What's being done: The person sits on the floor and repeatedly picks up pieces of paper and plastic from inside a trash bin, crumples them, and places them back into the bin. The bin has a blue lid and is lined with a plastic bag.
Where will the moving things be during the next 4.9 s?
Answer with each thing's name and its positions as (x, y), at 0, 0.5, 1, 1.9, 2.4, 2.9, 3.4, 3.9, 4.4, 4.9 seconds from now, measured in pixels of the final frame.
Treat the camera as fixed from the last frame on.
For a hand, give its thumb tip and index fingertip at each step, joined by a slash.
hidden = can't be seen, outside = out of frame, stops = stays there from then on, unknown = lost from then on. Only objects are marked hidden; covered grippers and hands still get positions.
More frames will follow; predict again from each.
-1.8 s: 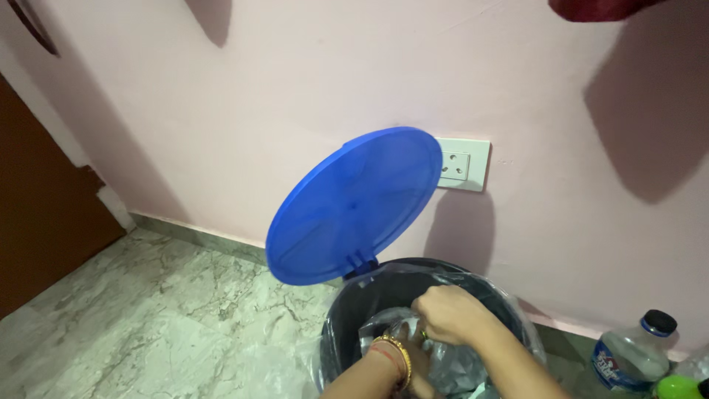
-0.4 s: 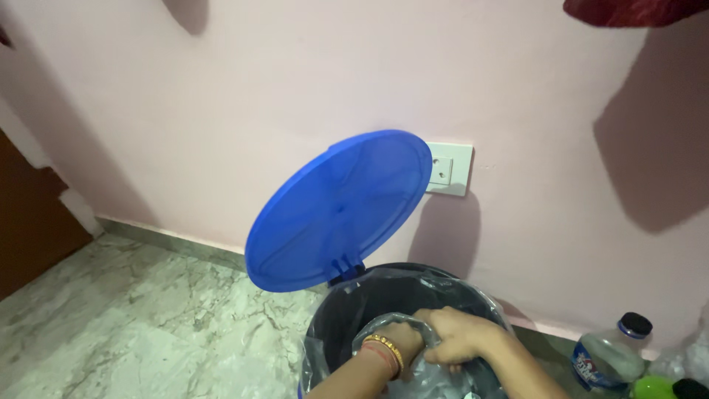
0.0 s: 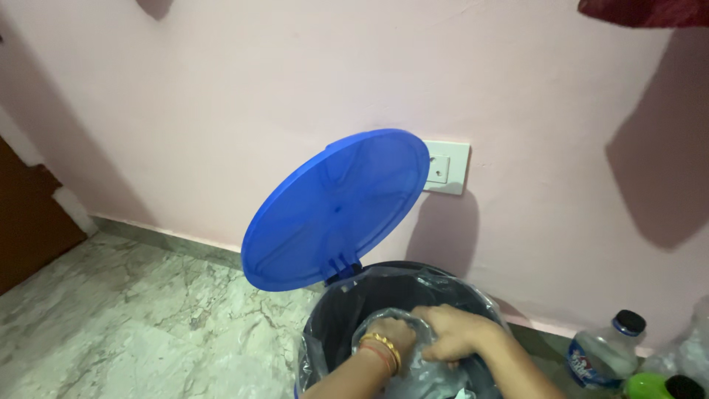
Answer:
small clear plastic bag of paper scraps: (421, 364) (417, 352) (419, 349) (422, 351) (409, 337) (419, 336) (427, 343) (417, 347) (412, 341) (414, 341)
left hand: (399, 373)/(398, 347) (416, 346)/(418, 338) (422, 380)/(423, 366) (404, 348)/(404, 344) (369, 323)/(365, 308) (386, 315)/(392, 299) (403, 339)/(411, 328) (380, 309)/(377, 301) stops
right hand: (428, 358)/(412, 326) (416, 329)/(423, 293) (433, 336)/(417, 300) (430, 336)/(421, 294) (432, 318)/(427, 281) (417, 352)/(409, 348) (434, 369)/(433, 368) (410, 329)/(397, 313) (409, 329)/(396, 309) (401, 340)/(394, 329)

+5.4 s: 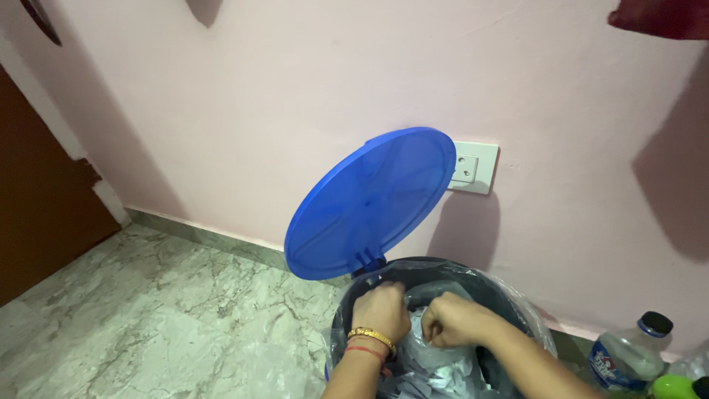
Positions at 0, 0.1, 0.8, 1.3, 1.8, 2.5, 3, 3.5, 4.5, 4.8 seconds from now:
small clear plastic bag of paper scraps: (432, 338) (433, 338) (426, 331) (433, 329) (430, 332) (426, 334) (424, 325) (427, 338) (430, 347) (421, 348)
left hand: (398, 304)/(398, 300) (400, 307)/(402, 303) (388, 300)/(388, 295) (420, 323)/(422, 317) (429, 350)/(423, 336) (425, 364)/(404, 311) (417, 355)/(419, 340) (409, 374)/(424, 359) (401, 340)/(413, 298) (394, 339)/(420, 314)
right hand: (437, 345)/(430, 339) (437, 348)/(428, 348) (432, 290)/(441, 281) (445, 300)/(452, 299) (440, 309)/(444, 308) (434, 327)/(429, 309) (443, 333)/(439, 325) (439, 340)/(430, 329) (436, 325)/(430, 293) (436, 326)/(431, 289)

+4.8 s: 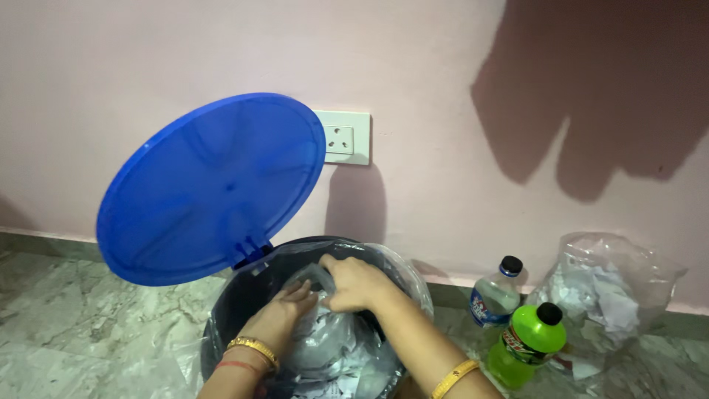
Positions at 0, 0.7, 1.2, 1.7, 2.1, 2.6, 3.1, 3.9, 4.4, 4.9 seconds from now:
small clear plastic bag of paper scraps: (319, 327) (331, 333) (330, 323) (323, 326) (332, 334) (335, 324) (333, 328) (328, 316) (324, 334) (326, 329)
left hand: (292, 324)/(317, 293) (312, 389)/(325, 337) (305, 337)/(331, 312) (327, 333)/(327, 305) (304, 362)/(325, 316) (331, 313)/(328, 297) (315, 324)/(322, 320) (321, 328)/(317, 313) (309, 333)/(312, 324) (316, 341)/(311, 322)
right hand: (330, 302)/(325, 267) (343, 301)/(321, 297) (336, 293)/(320, 240) (331, 287)/(327, 282) (332, 289)/(323, 287) (343, 296)/(339, 276) (334, 294)/(320, 280) (342, 298)/(339, 286) (332, 319)/(329, 308) (331, 316)/(330, 302)

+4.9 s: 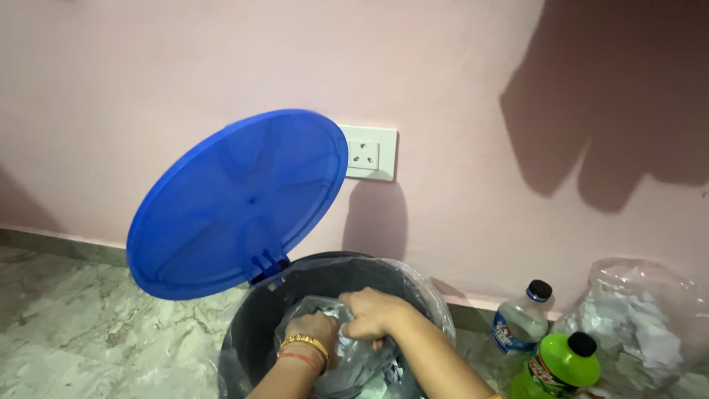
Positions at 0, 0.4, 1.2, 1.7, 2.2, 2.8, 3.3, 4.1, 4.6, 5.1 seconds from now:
small clear plastic bag of paper scraps: (341, 346) (345, 343) (348, 334) (328, 323) (330, 331) (351, 322) (361, 323) (335, 321) (346, 317) (350, 310)
left hand: (331, 358)/(326, 337) (332, 359)/(327, 339) (333, 347)/(321, 328) (296, 303)/(304, 288) (310, 289)/(306, 267) (324, 295)/(332, 285) (337, 300)/(336, 277) (305, 280)/(320, 291) (303, 279)/(306, 286) (304, 278)/(286, 261)
right hand: (348, 333)/(346, 318) (347, 334)/(352, 319) (357, 322)/(352, 291) (352, 323)/(365, 310) (346, 333)/(335, 297) (348, 342)/(337, 337) (357, 346)/(355, 338) (331, 277)/(339, 259) (339, 266)/(350, 286) (350, 256)/(358, 272)

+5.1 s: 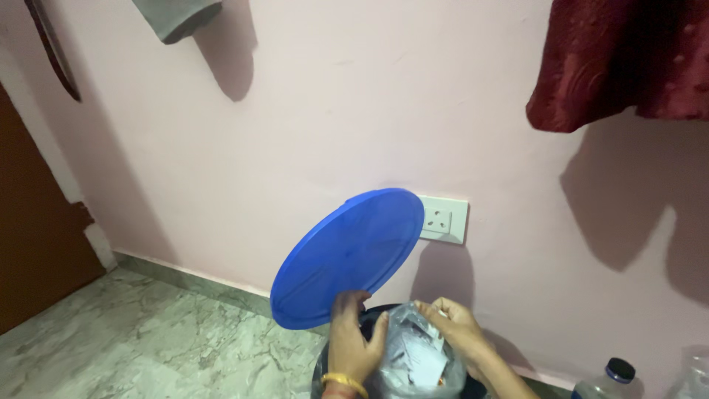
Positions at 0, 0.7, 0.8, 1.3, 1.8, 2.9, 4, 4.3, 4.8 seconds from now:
small clear plastic bag of paper scraps: (417, 355) (405, 357) (405, 357) (397, 354) (407, 360) (405, 369) (408, 368) (399, 365) (401, 364)
left hand: (382, 316)/(367, 300) (424, 391)/(428, 367) (422, 394)/(427, 369) (416, 388)/(420, 376) (407, 382)/(404, 372) outside (402, 394)/(416, 363) (413, 398)/(430, 375) (398, 391)/(408, 370)
right hand: (419, 304)/(425, 320) (419, 321)/(424, 322) (418, 321)/(424, 323) (413, 347)/(412, 308) (437, 346)/(419, 323) (442, 356)/(418, 330) (423, 348)/(417, 330) (426, 347)/(419, 338) (428, 348)/(421, 337)

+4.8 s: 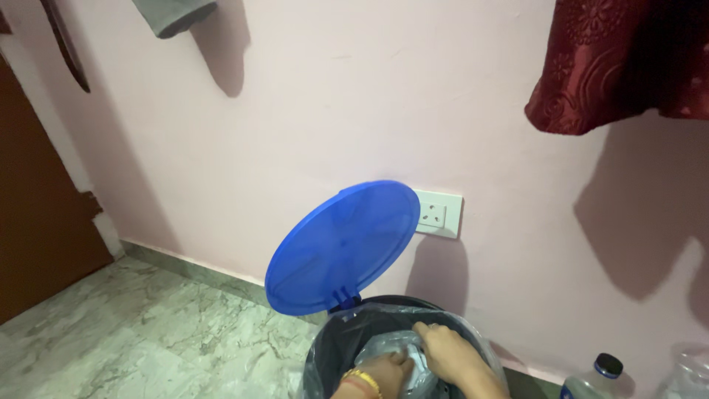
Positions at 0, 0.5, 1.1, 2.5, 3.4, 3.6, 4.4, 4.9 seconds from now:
small clear plastic bag of paper scraps: (399, 360) (401, 363) (396, 363) (411, 366) (409, 377) (404, 374) (405, 378) (403, 385)
left hand: (396, 387)/(407, 367) (402, 396)/(404, 395) (408, 393)/(405, 367) outside/(402, 380) (396, 384)/(392, 383) (405, 395)/outside (399, 390)/(389, 388) outside/(400, 367)
right hand: (426, 345)/(420, 334) (428, 344)/(423, 332) (433, 349)/(419, 326) (427, 344)/(421, 330) (429, 381)/(420, 332) (431, 383)/(421, 335) (431, 384)/(394, 326) (441, 378)/(391, 339)

